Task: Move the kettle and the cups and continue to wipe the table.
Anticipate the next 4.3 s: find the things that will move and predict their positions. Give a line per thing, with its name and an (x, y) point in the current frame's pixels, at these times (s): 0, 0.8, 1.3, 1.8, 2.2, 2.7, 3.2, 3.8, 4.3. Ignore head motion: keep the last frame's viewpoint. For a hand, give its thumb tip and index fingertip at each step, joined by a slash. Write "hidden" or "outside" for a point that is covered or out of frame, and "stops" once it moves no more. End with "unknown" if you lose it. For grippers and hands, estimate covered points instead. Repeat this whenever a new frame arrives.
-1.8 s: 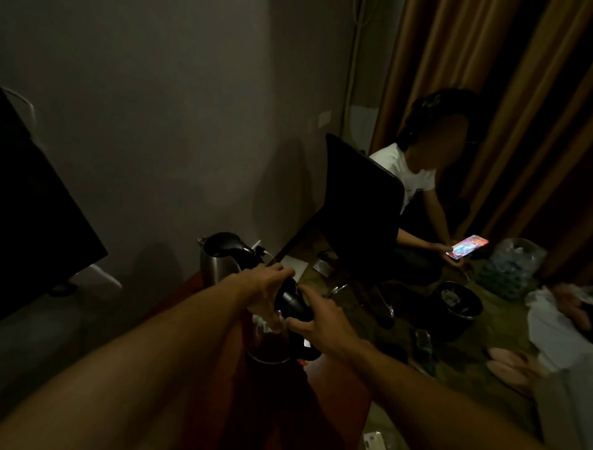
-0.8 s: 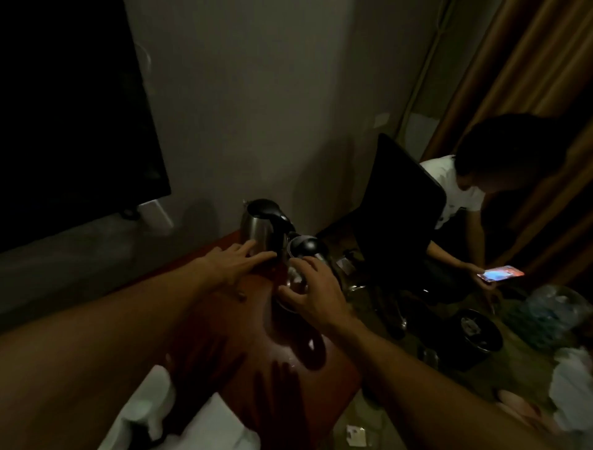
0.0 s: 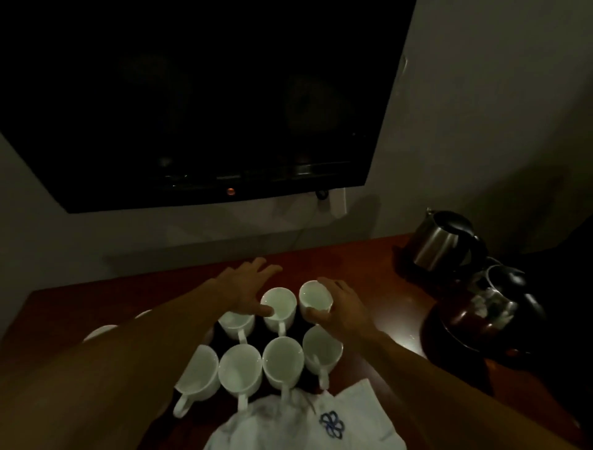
white cup: (315, 299) (312, 300) (314, 298) (364, 285) (390, 281) (397, 279) (396, 278) (401, 278) (401, 278)
white cup: (279, 307) (282, 308) (287, 308) (320, 287) (350, 284) (364, 284) stops
left hand: (272, 312)/(280, 265) (292, 325)/(287, 287) (294, 321)/(291, 292) (332, 296)/(326, 272) (363, 292)/(356, 268) (378, 291)/(366, 268) (381, 291)/(362, 262) (303, 313)/(288, 268) (289, 361)/(277, 317)
right hand: (305, 308)/(319, 276) (301, 312)/(313, 275) (306, 309)/(319, 270) (359, 294)/(366, 262) (386, 289)/(391, 258) (396, 287)/(398, 259) (393, 288)/(394, 250) (328, 314)/(333, 269) (296, 364)/(303, 310)

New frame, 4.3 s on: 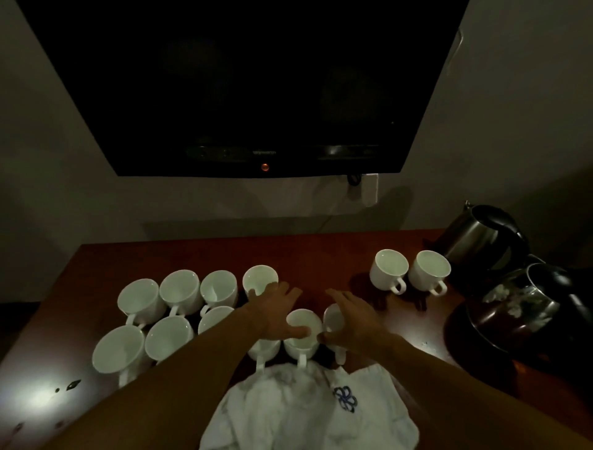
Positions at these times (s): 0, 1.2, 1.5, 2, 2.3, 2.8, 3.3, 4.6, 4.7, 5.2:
white cup: (335, 325) (374, 316) (414, 317) (439, 315) (442, 316) (448, 314) stops
white cup: (302, 333) (331, 326) (371, 318) (396, 316) (411, 315) (416, 317) (410, 316) stops
white towel with blue logo: (308, 410) (308, 410) (308, 410) (308, 410) (308, 410) (308, 410) (308, 410) (308, 410) (308, 410) (302, 388)
left hand: (309, 331)/(300, 290) (343, 339)/(339, 302) (384, 330)/(376, 295) (409, 327)/(400, 295) (426, 326)/(413, 295) (432, 328)/(416, 293) (392, 300)/(379, 265) (291, 352)/(285, 314) (296, 361)/(291, 321) (315, 426)/(311, 385)
right hand: (315, 336)/(327, 286) (370, 330)/(369, 284) (411, 331)/(405, 283) (441, 329)/(431, 282) (447, 330)/(432, 286) (451, 327)/(434, 276) (419, 303)/(413, 258) (307, 387)/(315, 352) (310, 391)/(316, 355) (323, 433)/(333, 383)

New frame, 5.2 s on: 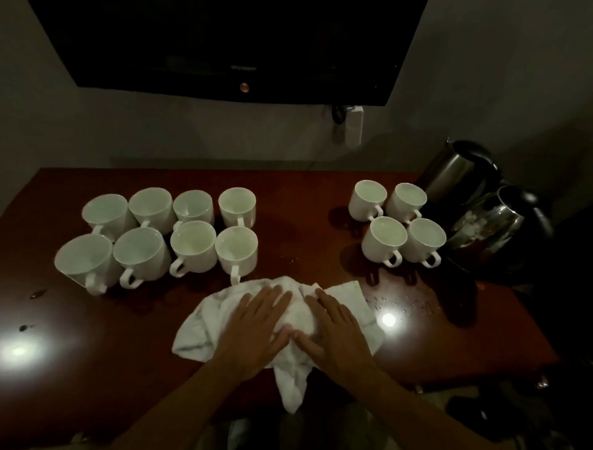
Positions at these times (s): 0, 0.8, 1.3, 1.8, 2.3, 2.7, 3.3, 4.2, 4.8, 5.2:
white towel with blue logo: (280, 327) (282, 307) (283, 285) (284, 285) (290, 280) (293, 273) (293, 258) (296, 227) (293, 213) (295, 202)
left hand: (287, 325)/(285, 295) (294, 295)/(281, 278) (297, 275)/(280, 263) (296, 272)/(279, 261) (300, 263)/(281, 256) (304, 257)/(283, 248) (296, 238)/(282, 238) (299, 209)/(287, 210) (299, 192)/(282, 186) (298, 185)/(282, 174)
right hand: (294, 328)/(307, 292) (303, 283)/(304, 264) (298, 261)/(296, 240) (300, 263)/(310, 239) (296, 244)/(304, 229) (294, 235)/(304, 221) (292, 221)/(298, 209) (291, 195)/(298, 187) (291, 182)/(300, 174) (293, 170)/(301, 167)

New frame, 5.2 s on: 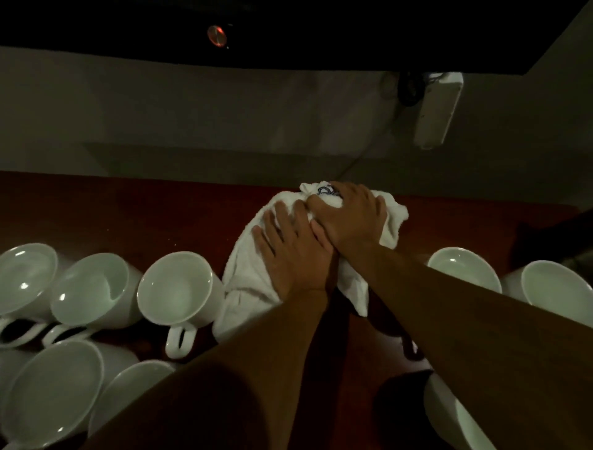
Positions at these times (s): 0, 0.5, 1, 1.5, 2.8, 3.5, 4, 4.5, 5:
white cup: (134, 394) (134, 394) (134, 394) (134, 394) (134, 394) (134, 394) (134, 394) (134, 394) (158, 404)
white towel with blue logo: (310, 252) (309, 238) (313, 248) (312, 287) (283, 433) outside outside stops
left hand: (318, 226)/(293, 202) (317, 207)/(297, 183) (321, 239)/(295, 208) (330, 288)/(294, 271) outside/(252, 447) outside outside outside/(121, 354) (192, 416)/(135, 322)
right hand: (313, 196)/(330, 185) (329, 184)/(350, 209) (309, 209)/(335, 186) (304, 254)/(321, 221) (268, 448)/(288, 365) outside outside (98, 369)/(189, 258) (135, 333)/(175, 247)

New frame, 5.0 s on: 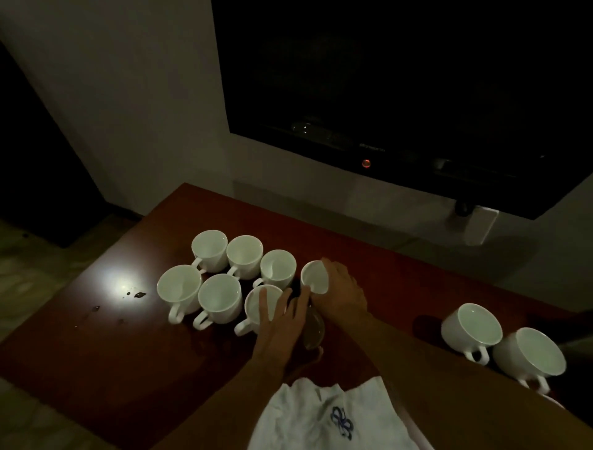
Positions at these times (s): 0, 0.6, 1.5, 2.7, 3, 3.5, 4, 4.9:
white cup: (316, 278) (320, 279) (417, 308) (428, 308) (430, 309) stops
white cup: (309, 328) (309, 329) (393, 351) (435, 365) (433, 365) (422, 361) stops
left hand: (320, 341)/(304, 286) (328, 348)/(315, 283) (396, 361)/(397, 320) (458, 374)/(435, 326) (448, 379)/(424, 328) (343, 296)/(323, 269) (255, 274)/(242, 245) (252, 271)/(257, 230)
right hand: (300, 292)/(323, 257) (310, 294)/(326, 249) (404, 322)/(421, 276) (420, 323)/(429, 284) (421, 319)/(435, 282) (354, 276)/(368, 243) (271, 267)/(295, 234) (257, 273)/(280, 248)

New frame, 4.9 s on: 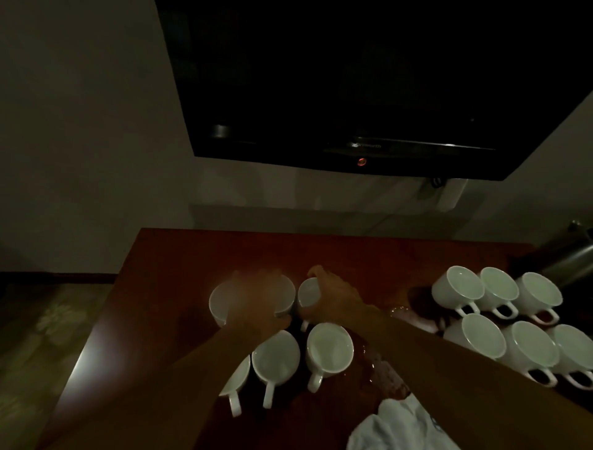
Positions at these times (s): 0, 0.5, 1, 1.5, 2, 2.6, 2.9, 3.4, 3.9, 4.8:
white cup: (311, 295) (327, 292) (388, 280) (417, 276) (416, 269) (419, 268) stops
white cup: (277, 295) (285, 293) (333, 273) (375, 263) (382, 258) (386, 260) (381, 262) stops
white towel with blue logo: (400, 427) (400, 427) (400, 427) (400, 427) (400, 427) (400, 427) (400, 427) (400, 427) (382, 425) (362, 399)
left hand: (292, 313)/(276, 265) (295, 310)/(285, 267) (345, 287)/(330, 249) (391, 276)/(373, 241) (397, 269)/(381, 237) (406, 269)/(384, 230) (392, 292)/(380, 255) (413, 364)/(394, 325) outside/(417, 434) (408, 417)/(379, 382)
right hand: (297, 313)/(308, 276) (316, 305)/(325, 272) (377, 289)/(384, 259) (412, 284)/(413, 256) (416, 276)/(413, 249) (417, 275)/(414, 245) (422, 294)/(418, 263) (432, 375)/(424, 333) outside/(439, 413) (395, 380)/(393, 345)

